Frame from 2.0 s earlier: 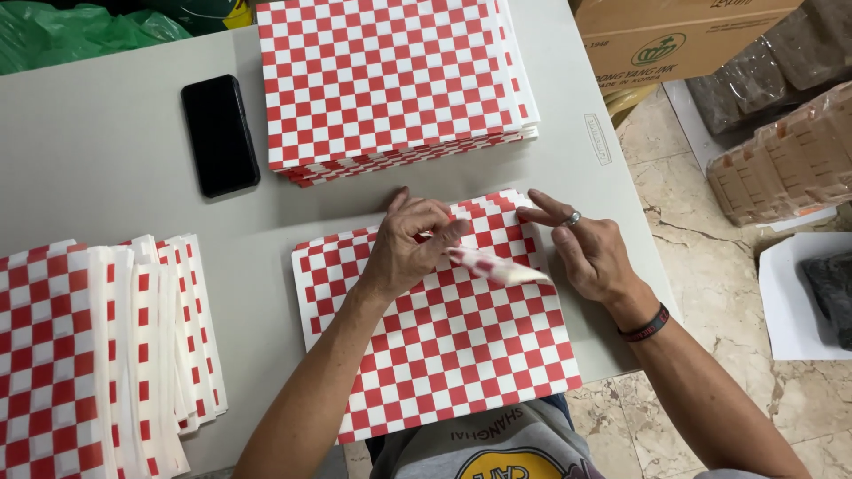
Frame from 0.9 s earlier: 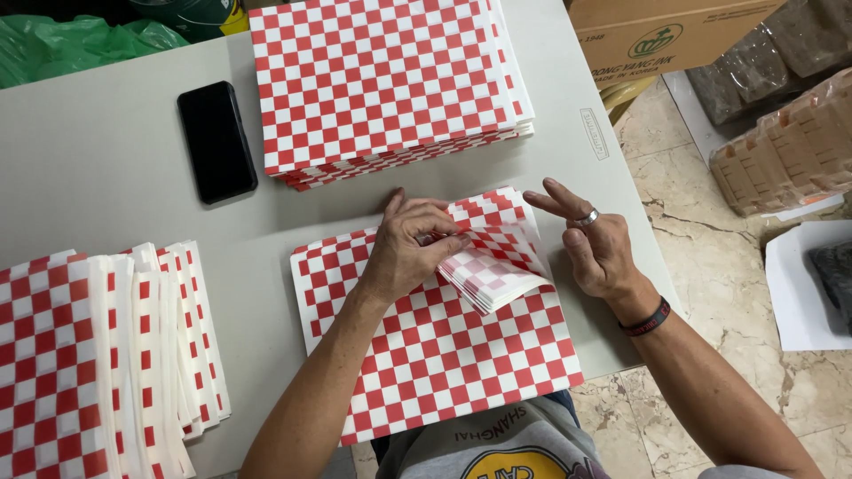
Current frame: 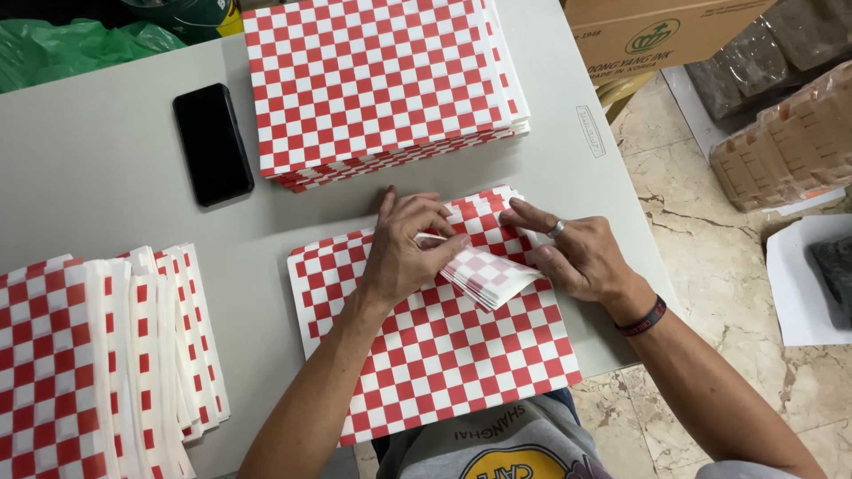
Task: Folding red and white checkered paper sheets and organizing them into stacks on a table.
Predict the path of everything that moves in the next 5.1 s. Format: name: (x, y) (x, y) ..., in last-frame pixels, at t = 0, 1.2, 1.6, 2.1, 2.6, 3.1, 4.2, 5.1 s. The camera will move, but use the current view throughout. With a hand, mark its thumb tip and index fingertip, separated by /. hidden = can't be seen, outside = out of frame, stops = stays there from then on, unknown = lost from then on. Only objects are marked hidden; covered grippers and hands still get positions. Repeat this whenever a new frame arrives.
left hand: (465, 242)/(451, 239) (455, 239)/(466, 231) (461, 243)/(448, 257) (469, 256)/(466, 230) (466, 240)/(447, 258) (468, 249)/(468, 243) (451, 223)/(441, 252) (458, 226)/(443, 254)
right hand: (543, 245)/(511, 203) (514, 225)/(514, 237) (514, 232)/(522, 244) (506, 239)/(523, 250) (516, 233)/(515, 239) (510, 237)/(514, 240) (564, 230)/(527, 198) (552, 231)/(523, 197)

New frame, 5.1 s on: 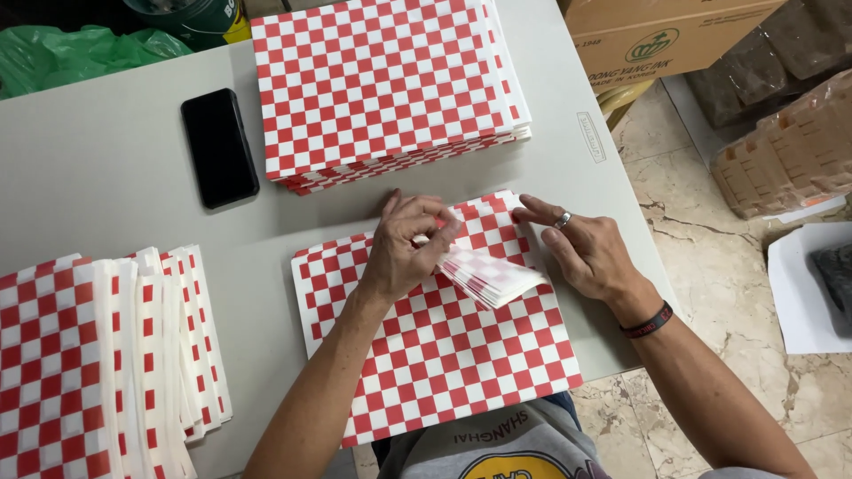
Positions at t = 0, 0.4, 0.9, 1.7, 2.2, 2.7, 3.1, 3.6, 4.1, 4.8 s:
left hand: (461, 226)/(445, 254) (466, 238)/(450, 235) (468, 235)/(443, 248) (466, 233)/(444, 244) (456, 233)/(442, 247) (456, 231)/(440, 246) (459, 226)/(438, 250) (459, 225)/(438, 250) (461, 234)/(449, 239) (462, 234)/(442, 248)
right hand: (553, 231)/(525, 198) (564, 235)/(533, 195) (545, 238)/(516, 204) (576, 231)/(545, 212) (732, 296)/(695, 287) (732, 256)/(708, 249) (737, 240)/(722, 233) (685, 271)/(660, 273) (750, 216)/(653, 206) (541, 236)/(508, 211)

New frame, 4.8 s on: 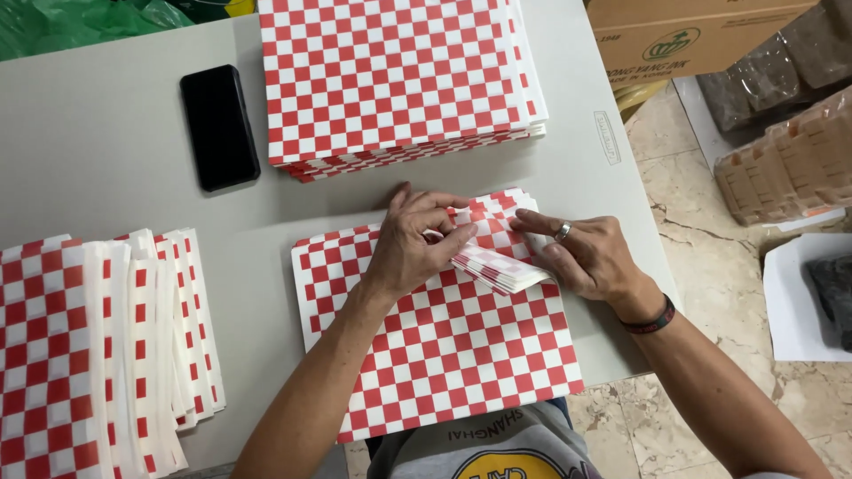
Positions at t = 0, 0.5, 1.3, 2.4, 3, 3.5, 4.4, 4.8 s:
left hand: (472, 234)/(450, 247) (471, 222)/(451, 249) (475, 226)/(455, 238) (466, 243)/(461, 236) (474, 234)/(453, 252) (474, 243)/(464, 220) (477, 242)/(465, 231) (473, 241)/(467, 235)
right hand: (554, 241)/(520, 212) (574, 219)/(537, 188) (574, 222)/(537, 191) (582, 221)/(551, 180) (559, 228)/(527, 198) (591, 220)/(554, 182) (577, 226)/(550, 184) (575, 227)/(549, 185)

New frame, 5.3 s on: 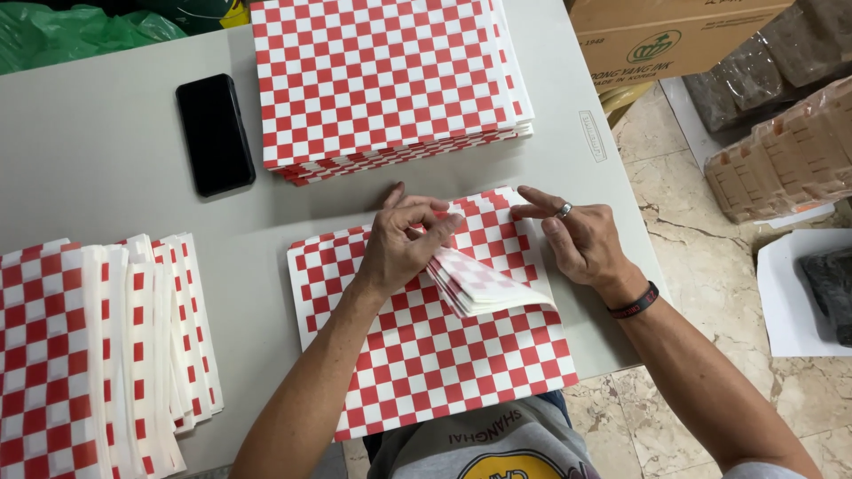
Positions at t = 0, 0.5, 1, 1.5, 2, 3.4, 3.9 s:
left hand: (456, 222)/(443, 245) (466, 235)/(457, 211) (463, 238)/(458, 233) (468, 236)/(444, 245) (467, 233)/(455, 225) (457, 222)/(455, 222) (262, 230)/(208, 186)
right hand: (554, 221)/(522, 188) (562, 225)/(530, 183) (567, 219)/(538, 178) (539, 228)/(511, 193) (577, 210)/(548, 164) (546, 247)/(513, 223) (508, 258)/(516, 249)

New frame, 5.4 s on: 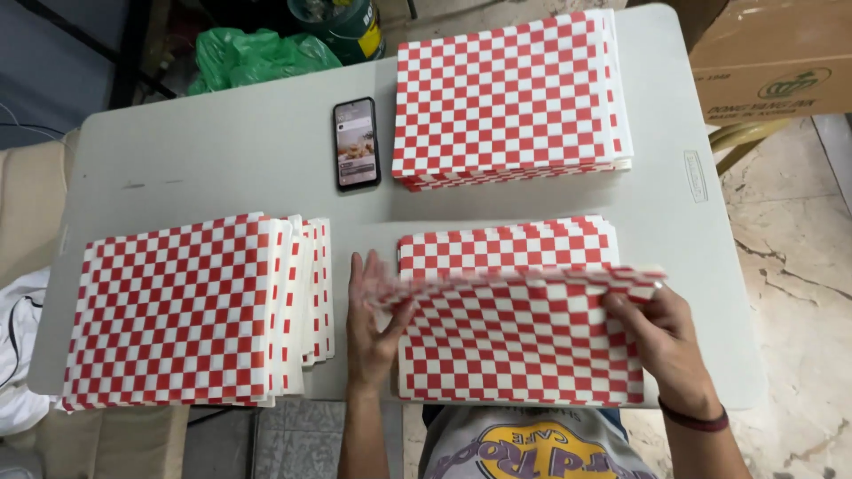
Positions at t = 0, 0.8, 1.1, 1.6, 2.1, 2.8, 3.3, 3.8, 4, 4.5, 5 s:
bundle of red and white checkered paper sheets: (513, 313) (521, 331) (501, 298) (509, 52) (560, 260) (538, 296) stops
left hand: (410, 307)/(356, 256) (398, 344)/(405, 334) (392, 334)/(394, 319) (403, 67)/(404, 74) (437, 269)/(449, 267) (415, 228)/(388, 187) (434, 188)/(403, 137) (431, 181)/(405, 143) (430, 181)/(405, 142) (427, 178)/(403, 142) (596, 340)/(656, 294)
right hand: (614, 299)/(603, 282) (660, 340)/(664, 329) (636, 328)/(626, 311) (631, 22)/(631, 27) (688, 274)/(684, 268) (636, 280)/(658, 284) (611, 48)/(609, 44) (602, 50)/(599, 46) (607, 51)/(602, 45) (602, 40)/(605, 48) (462, 310)/(461, 309)

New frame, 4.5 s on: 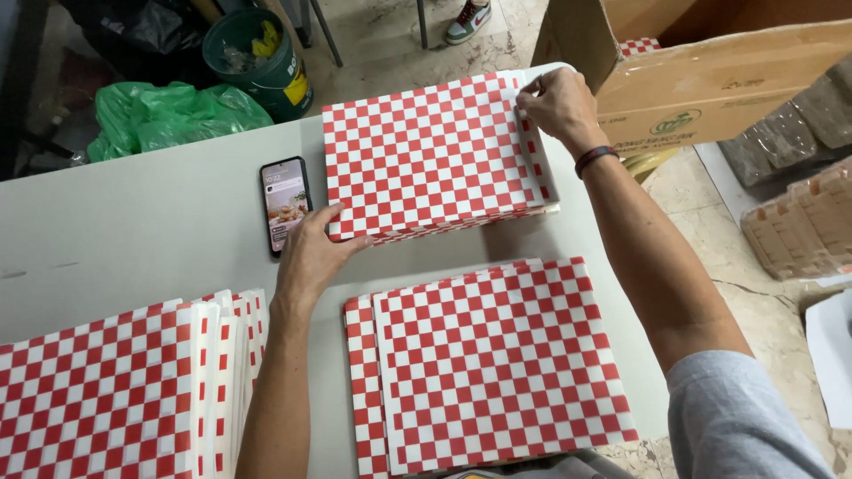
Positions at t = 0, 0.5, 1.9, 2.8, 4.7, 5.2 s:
bundle of red and white checkered paper sheets: (498, 363) (498, 363) (496, 368) (444, 136) (448, 153) (448, 153)
left hand: (368, 242)/(339, 206) (559, 398)/(606, 344) (412, 396)/(374, 359) (344, 135)/(340, 139) (457, 250)/(456, 211) (381, 379)/(350, 353)
right hand: (519, 97)/(523, 104) (421, 379)/(419, 377) (593, 330)/(585, 324) (527, 84)/(531, 86) unknown

